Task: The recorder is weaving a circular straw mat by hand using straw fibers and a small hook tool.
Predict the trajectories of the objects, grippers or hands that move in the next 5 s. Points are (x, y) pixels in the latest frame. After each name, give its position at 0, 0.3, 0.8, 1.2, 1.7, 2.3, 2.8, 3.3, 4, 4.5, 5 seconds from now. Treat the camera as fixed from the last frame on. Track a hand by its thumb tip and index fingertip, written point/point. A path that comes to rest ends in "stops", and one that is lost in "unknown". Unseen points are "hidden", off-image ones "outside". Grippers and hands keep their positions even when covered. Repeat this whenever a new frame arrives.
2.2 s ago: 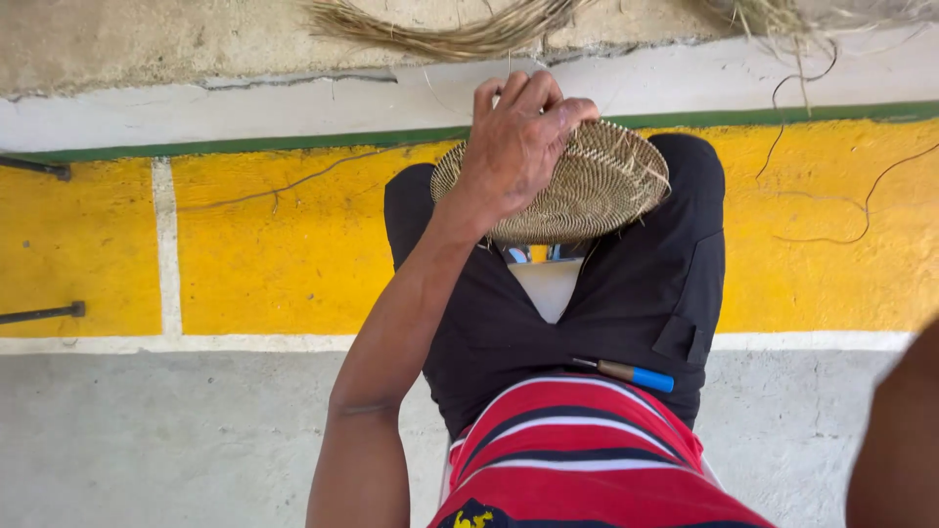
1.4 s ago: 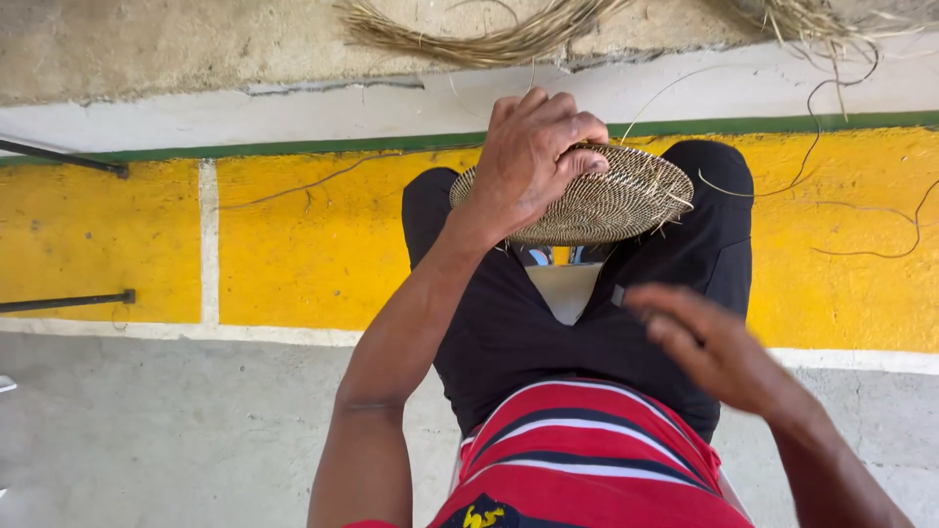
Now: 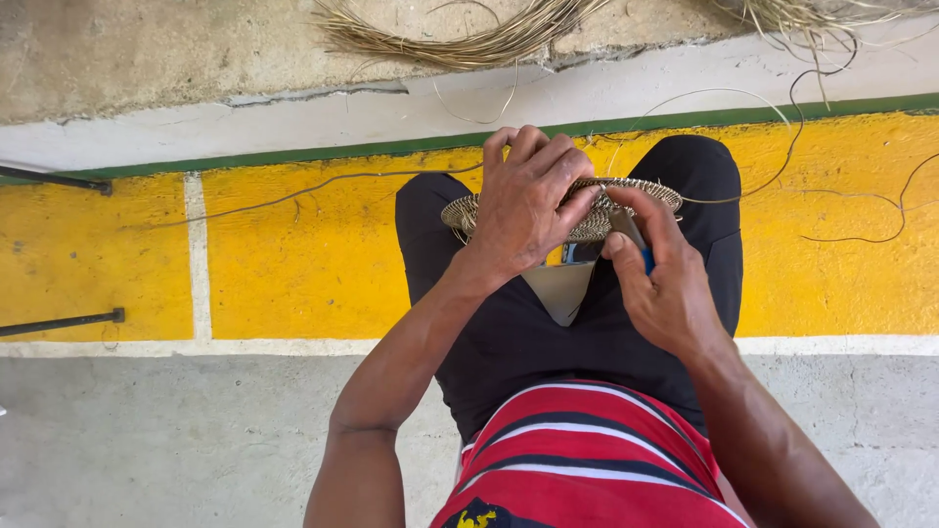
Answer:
blue-handled hook tool: (629, 233) (624, 226) (639, 244) (648, 245) (652, 246) (640, 241) (640, 239) (634, 235) stops
pale straw weaving strand: (734, 92) (650, 115) (696, 116) (737, 109) (743, 107) (736, 105) (740, 109) (734, 102) stops
left hand: (599, 197)/(584, 179) (554, 190)/(528, 165) (609, 202)/(578, 179) (614, 199)/(588, 167) (613, 204)/(587, 185) (607, 200)/(588, 184) (606, 201)/(589, 182) (602, 196)/(590, 178) (602, 203)/(586, 178) (595, 199)/(567, 180) (597, 204)/(572, 181)
right hand: (614, 235)/(616, 192) (624, 236)/(616, 192) (637, 244)/(634, 198) (637, 250)/(634, 199) (632, 248)/(633, 204) (631, 249)/(624, 203) (629, 246)/(622, 204) (625, 246)/(620, 199) (618, 239)/(614, 198) (620, 243)/(619, 196) (615, 238)/(612, 196)

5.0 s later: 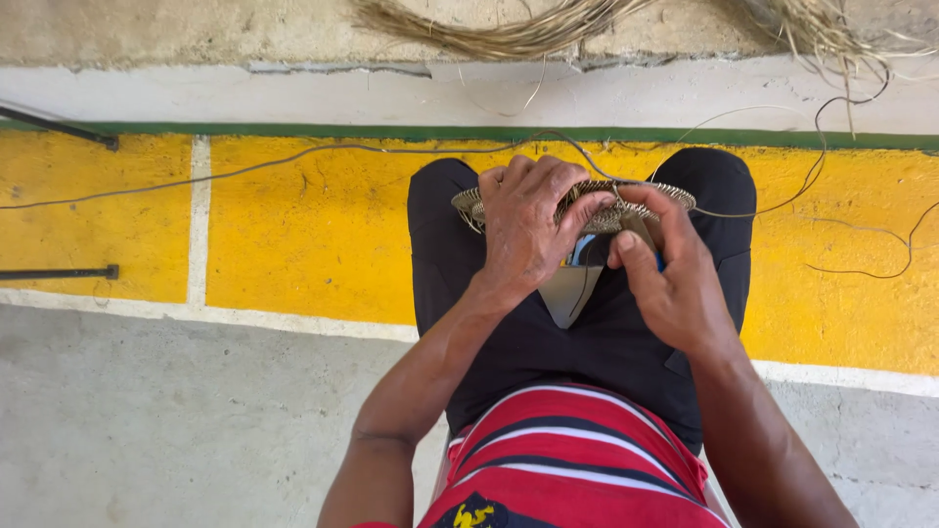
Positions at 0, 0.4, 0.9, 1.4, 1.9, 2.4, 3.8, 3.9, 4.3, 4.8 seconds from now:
blue-handled hook tool: (643, 236) (647, 240) (645, 240) (636, 236) (631, 229) (625, 228) (614, 222) (615, 227) (621, 223) (645, 234)
pale straw weaving strand: (760, 107) (760, 110) (764, 112) (718, 122) (749, 105) (727, 110) (713, 112) (746, 107) (746, 100) (751, 138)
left hand: (612, 204)/(588, 178) (605, 200)/(580, 180) (604, 203)/(581, 182) (603, 195)/(582, 175) (601, 195)/(585, 171) (596, 192)/(585, 166) (576, 183)/(564, 159) (578, 186)/(569, 163) (574, 178)/(565, 164) (610, 191)/(597, 171)
right hand: (626, 240)/(626, 197) (629, 246)/(630, 197) (626, 245)/(632, 200) (621, 240)/(625, 192) (616, 238)/(619, 188) (610, 233)/(614, 184) (598, 230)/(596, 178) (596, 227)/(596, 178) (603, 224)/(602, 176) (630, 237)/(636, 190)

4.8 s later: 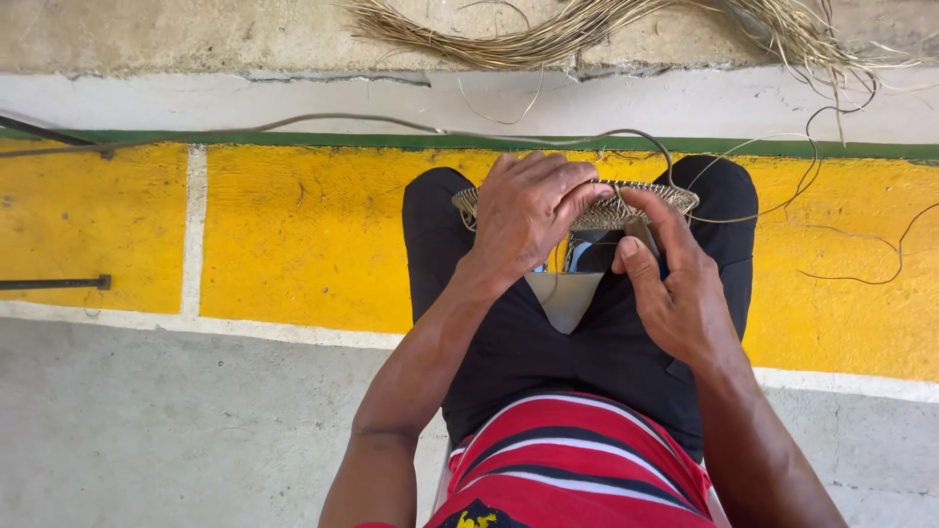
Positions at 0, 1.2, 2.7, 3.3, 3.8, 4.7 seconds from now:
round woven straw mat: (581, 207) (584, 208) (585, 214) (584, 207) (585, 208) (597, 195)
blue-handled hook tool: (641, 236) (630, 239) (622, 238) (613, 236) (613, 240) (634, 286)
pale straw weaving strand: (741, 144) (742, 139) (735, 152) (733, 146) (732, 149) (725, 125)
left hand: (606, 195)/(594, 176) (599, 200)/(585, 178) (583, 202)/(580, 183) (581, 200)/(576, 186) (580, 196)/(570, 178) (565, 181)/(549, 169)
right hand: (626, 239)/(631, 194) (613, 245)/(617, 196) (608, 240)/(609, 196) (599, 244)/(599, 193) (595, 243)/(595, 191) (621, 304)/(622, 253)

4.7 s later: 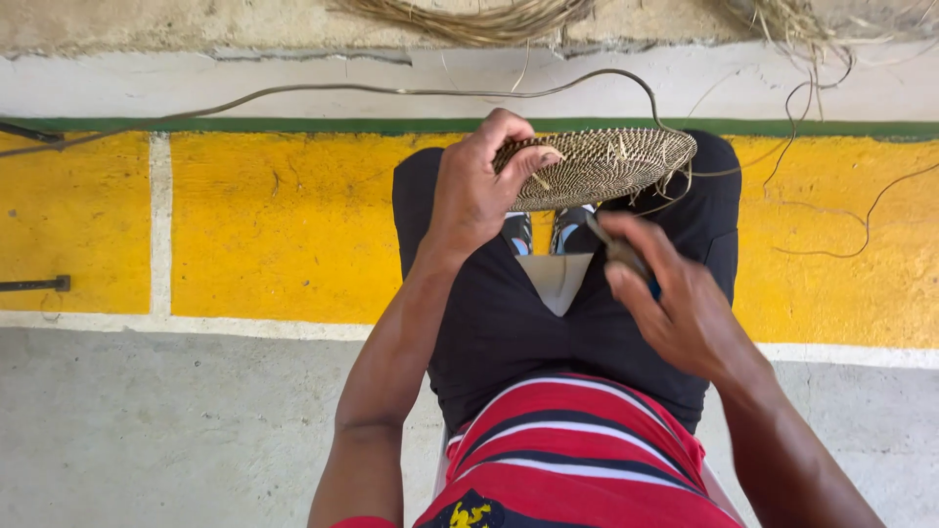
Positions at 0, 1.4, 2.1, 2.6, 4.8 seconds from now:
round woven straw mat: (584, 167) (570, 206) (574, 220) (567, 221) (561, 175)
blue-handled hook tool: (625, 257) (660, 386) stops
pale straw weaving strand: (712, 91) hidden hidden hidden (637, 88)
left hand: (552, 153)/(535, 141) (496, 210)/(492, 197) (563, 263)/(558, 236) (563, 261)/(561, 238) (587, 132)/(610, 118)
right hand: (611, 276)/(610, 225) (623, 199)/(634, 174) (615, 257)/(615, 236) (611, 270)/(607, 245) outside

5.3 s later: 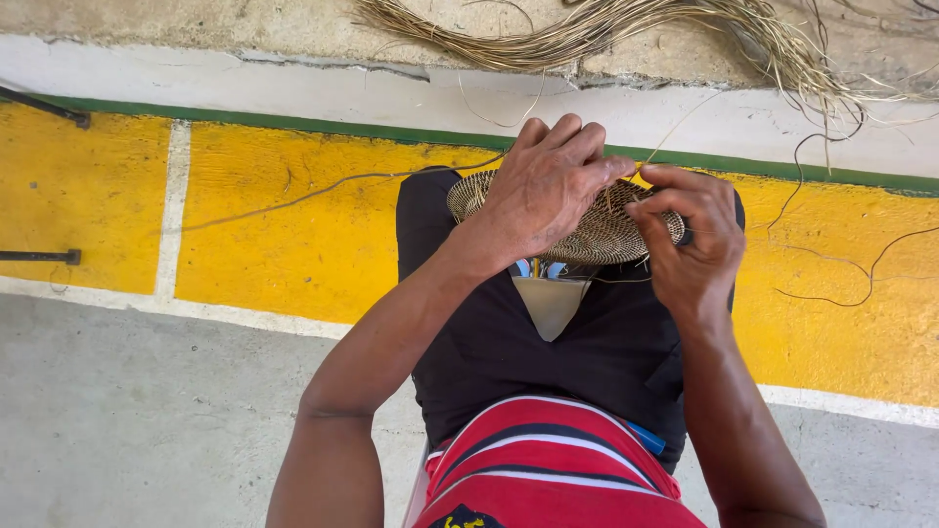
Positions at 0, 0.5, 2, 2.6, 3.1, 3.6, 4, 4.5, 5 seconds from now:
pale straw weaving strand: (678, 125) (677, 123) (679, 232) (650, 192) (617, 130) (658, 155) (727, 105) (715, 117) (691, 285)
left hand: (609, 186)/(626, 166) (610, 191)/(631, 168) (604, 206)/(603, 182) (606, 203)/(612, 181) (604, 204)/(615, 187) (603, 196)/(629, 175) (601, 191)/(624, 173) (602, 193)/(628, 172) (601, 198)/(634, 182)
right hand: (632, 205)/(649, 202) (619, 202)/(634, 197) (623, 190)/(615, 190) (628, 152)/(616, 153) outside/(631, 1) (795, 99)/(834, 82) (625, 213)/(643, 207) (618, 201)/(634, 192) (653, 183)/(644, 166)

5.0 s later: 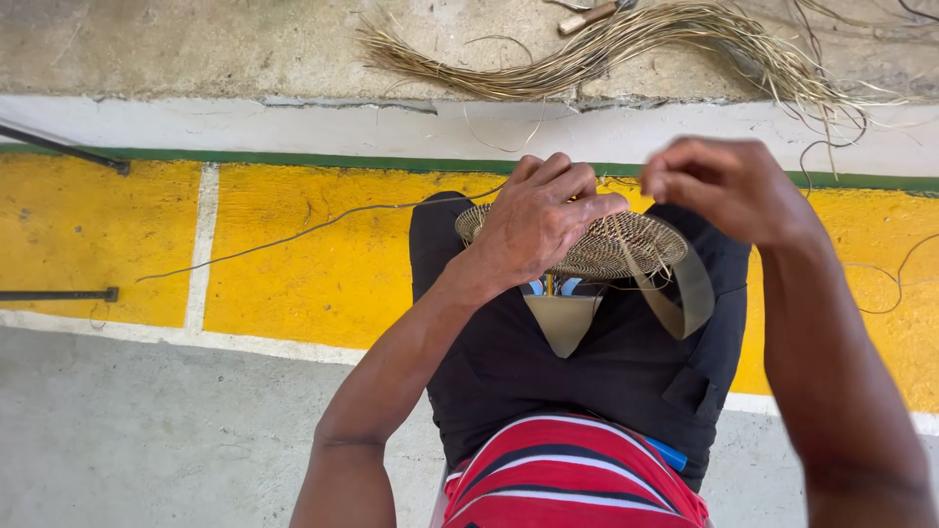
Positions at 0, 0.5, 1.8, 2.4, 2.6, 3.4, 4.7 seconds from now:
pale straw weaving strand: (690, 301) (647, 266) (662, 127) (706, 115) (702, 128) (637, 140) (638, 148)
left hand: (595, 220)/(625, 204) (591, 221)/(626, 205) (597, 211)/(609, 193) (592, 209)/(610, 187) (592, 208)/(613, 187) (594, 217)/(624, 202) (591, 208)/(608, 196)
right hand: (646, 203)/(636, 188) (678, 46)/(670, 63) outside/(876, 3) (643, 219)/(656, 219) (629, 220)/(637, 218) outside (928, 66)/(856, 103)

